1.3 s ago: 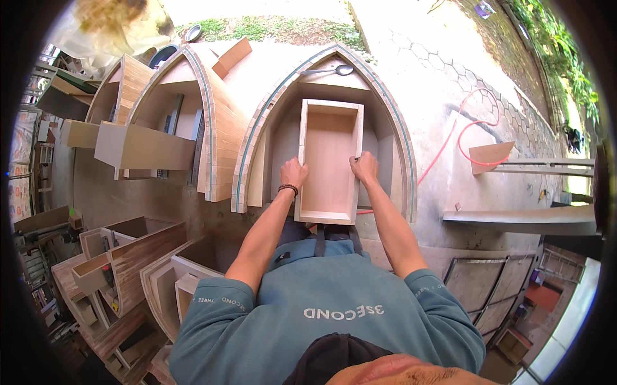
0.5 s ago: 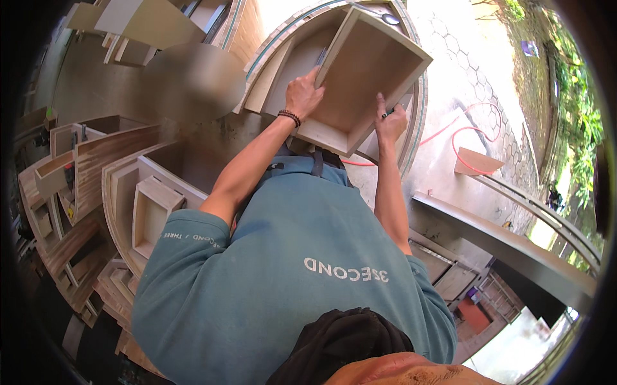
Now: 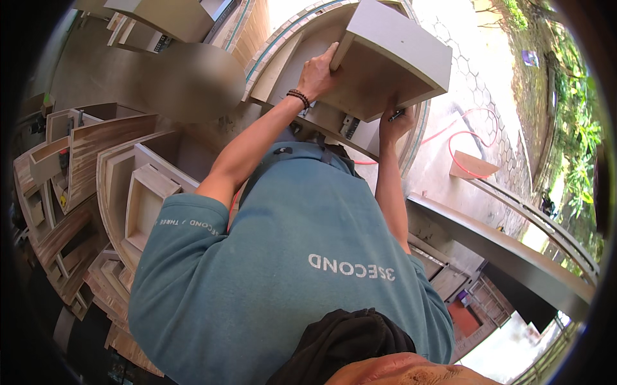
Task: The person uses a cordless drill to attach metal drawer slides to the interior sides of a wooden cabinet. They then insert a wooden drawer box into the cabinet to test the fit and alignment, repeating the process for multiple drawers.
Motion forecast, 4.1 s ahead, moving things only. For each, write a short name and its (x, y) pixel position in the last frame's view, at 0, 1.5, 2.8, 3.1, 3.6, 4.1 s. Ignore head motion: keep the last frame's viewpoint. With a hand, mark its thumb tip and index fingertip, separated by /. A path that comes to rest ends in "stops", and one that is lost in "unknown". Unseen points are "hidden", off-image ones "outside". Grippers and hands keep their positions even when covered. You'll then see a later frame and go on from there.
wooden drawer box with grey front: (388, 64) (371, 79) hidden hidden hidden hidden
black marker pen: (396, 115) hidden (144, 176) (138, 192) (160, 265) (171, 274)
small spoon: hidden hidden (185, 247) (189, 246) (225, 279) (248, 229)
left hand: (340, 71)/(336, 45) (255, 155)/(244, 148) (170, 224)/(173, 225) (183, 241)/(189, 247) (223, 280)/(227, 276) (246, 229)/(246, 228)
right hand: (394, 96)/(398, 96) (330, 138)/(331, 136) (148, 184)/(149, 177) (143, 198)/(144, 192) (165, 269)/(164, 269) (172, 276)/(171, 270)

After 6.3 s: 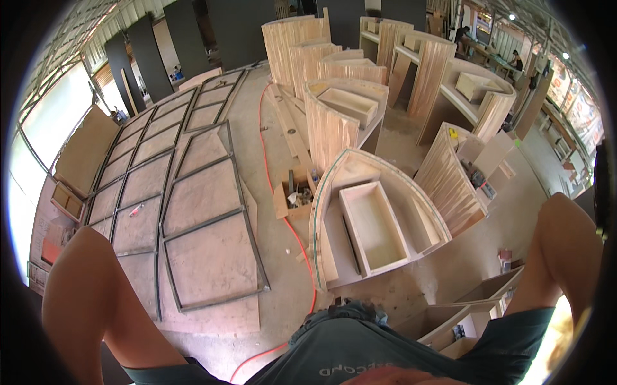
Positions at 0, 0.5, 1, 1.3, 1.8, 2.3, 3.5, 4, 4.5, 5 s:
plain wooden drawer box: (373, 227) (373, 227) (373, 227) (368, 226) (370, 248) (375, 247) (382, 274) stops
black marker pen: hidden hidden hidden (381, 183) (372, 198) (370, 190) (362, 199) (367, 209) (373, 220) (369, 216)
metal drawer slide: hidden hidden hidden hidden (351, 191) (351, 191) (342, 197) (348, 207) (349, 217) (351, 214)
metal drawer slide: hidden hidden hidden hidden (372, 188) (372, 194) (369, 191) (373, 202) (379, 209) (379, 207)

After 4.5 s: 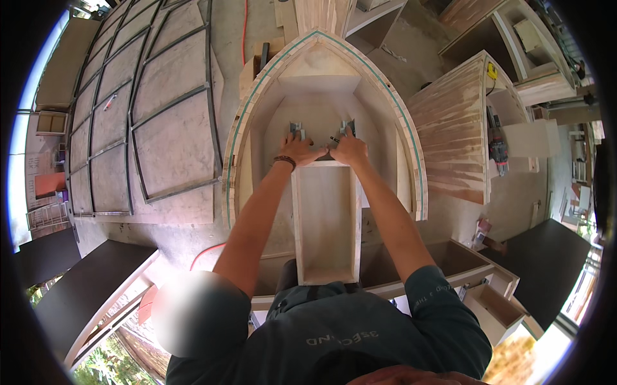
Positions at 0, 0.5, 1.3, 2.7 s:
left hand: (326, 155)/(310, 142) (315, 169)/(303, 143) (316, 168)/(296, 154) (296, 167)/(293, 155)
right hand: (327, 147)/(342, 137) (325, 138)/(340, 135) (331, 141)/(342, 145) (306, 153)/(306, 154)

